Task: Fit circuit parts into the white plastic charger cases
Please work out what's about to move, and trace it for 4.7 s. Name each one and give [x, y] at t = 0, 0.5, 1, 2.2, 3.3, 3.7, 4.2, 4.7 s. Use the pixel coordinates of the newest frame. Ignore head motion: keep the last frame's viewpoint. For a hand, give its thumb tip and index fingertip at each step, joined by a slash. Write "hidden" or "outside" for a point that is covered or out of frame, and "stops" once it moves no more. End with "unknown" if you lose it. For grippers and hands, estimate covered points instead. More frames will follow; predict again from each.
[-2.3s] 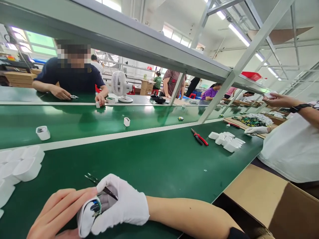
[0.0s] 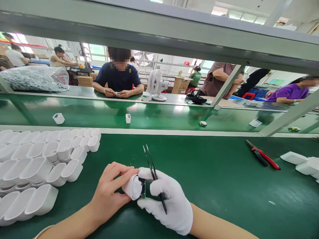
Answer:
white plastic charger case: [130, 187] [134, 196] [134, 196] [137, 184] stops
circuit board with white cap: [139, 189] [141, 194] [141, 194] [137, 183] stops
black tweezers: [155, 178] [149, 176] [147, 176] [164, 152] [159, 163] [164, 163] [161, 165] [159, 165]
left hand: [132, 179]/[139, 171] [137, 186]/[143, 179] [138, 186]/[143, 180] [138, 193]/[145, 179] [143, 197]/[144, 179] stops
right hand: [142, 202]/[151, 192] [140, 204]/[152, 180] [141, 196]/[149, 180] [171, 148]/[161, 147] [150, 158]/[156, 160] [155, 157]/[161, 160] [151, 158]/[157, 161] [151, 159]/[157, 161]

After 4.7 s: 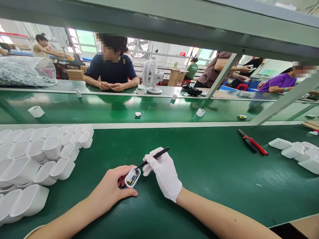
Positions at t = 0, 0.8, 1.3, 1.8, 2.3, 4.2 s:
white plastic charger case: [132, 178] [132, 178] [132, 178] [131, 178] [131, 178] [151, 105]
circuit board with white cap: [132, 177] [132, 178] [132, 177] [131, 177] [131, 178] [152, 104]
black tweezers: [153, 158] [149, 159] [149, 158] [150, 157] [147, 160] [164, 142]
circuit board with white cap: [138, 115] [138, 115] [138, 115] [138, 115] [138, 115] [74, 108]
left hand: [138, 189]/[140, 173] [138, 191]/[139, 178] [139, 191]/[139, 176] [138, 191]/[139, 175] [138, 189]/[139, 176] [83, 112]/[79, 112]
right hand: [144, 153]/[151, 154] [141, 154]/[147, 154] [141, 153]/[146, 154] [141, 153]/[146, 154] [140, 155]/[144, 157] [162, 143]/[161, 144]

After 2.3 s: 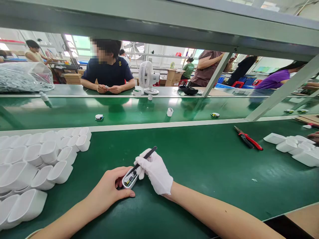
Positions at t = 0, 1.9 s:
white plastic charger case: [130, 179] [148, 106]
circuit board with white cap: [130, 179] [148, 104]
black tweezers: [144, 160] [161, 142]
circuit board with white cap: [99, 118] [71, 114]
left hand: [136, 189]/[137, 177] [80, 115]/[77, 116]
right hand: [137, 155]/[141, 157] [159, 143]/[158, 144]

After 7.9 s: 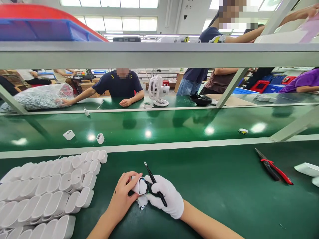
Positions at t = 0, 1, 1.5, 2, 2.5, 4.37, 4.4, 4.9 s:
black tweezers: [155, 183] [155, 183] [158, 184] [158, 177] [155, 175] hidden hidden hidden
white plastic charger case: [138, 185] [148, 197] [148, 195] [147, 185] [148, 189] hidden hidden hidden
circuit board with white cap: [145, 187] [152, 195] [150, 195] [152, 188] [150, 195] hidden hidden hidden
left hand: [135, 186]/[143, 174] [143, 193]/[153, 183] [146, 197]/[151, 179] [145, 192]/[146, 176] [147, 197]/[147, 187] unknown
right hand: [147, 193]/[154, 196] [150, 197]/[155, 186] [149, 192]/[158, 186] [148, 192]/[157, 179] [148, 200]/[160, 186] unknown

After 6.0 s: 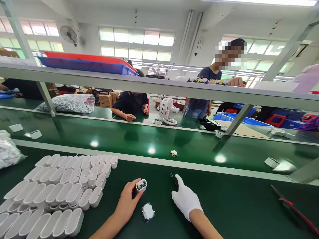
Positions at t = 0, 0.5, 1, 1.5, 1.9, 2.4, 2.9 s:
black tweezers: [174, 181] [164, 183] hidden hidden hidden hidden hidden
white plastic charger case: [141, 186] [147, 187] [149, 182] [150, 185] stops
circuit board with white cap: [141, 185] [147, 185] [150, 180] [151, 183] stops
left hand: [140, 189]/[141, 179] [142, 193]/[144, 185] stops
right hand: [178, 190]/[175, 177] [170, 183]/[164, 180] [154, 183]/[154, 187] [150, 185]/[152, 187] [150, 184]/[152, 187] [151, 185]/[152, 187] [153, 180]/[152, 181]

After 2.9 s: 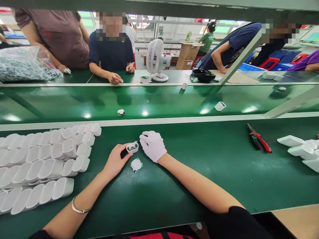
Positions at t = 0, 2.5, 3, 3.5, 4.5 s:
white plastic charger case: [132, 147] hidden [88, 134] stops
circuit board with white cap: [132, 146] hidden [80, 134] stops
circuit board with white cap: [121, 112] [121, 112] [121, 112] [121, 112] [141, 149]
white plastic charger case: [97, 129] [97, 129] [97, 129] [92, 131] [116, 141]
right hand: [141, 139]/[140, 140] outside unknown

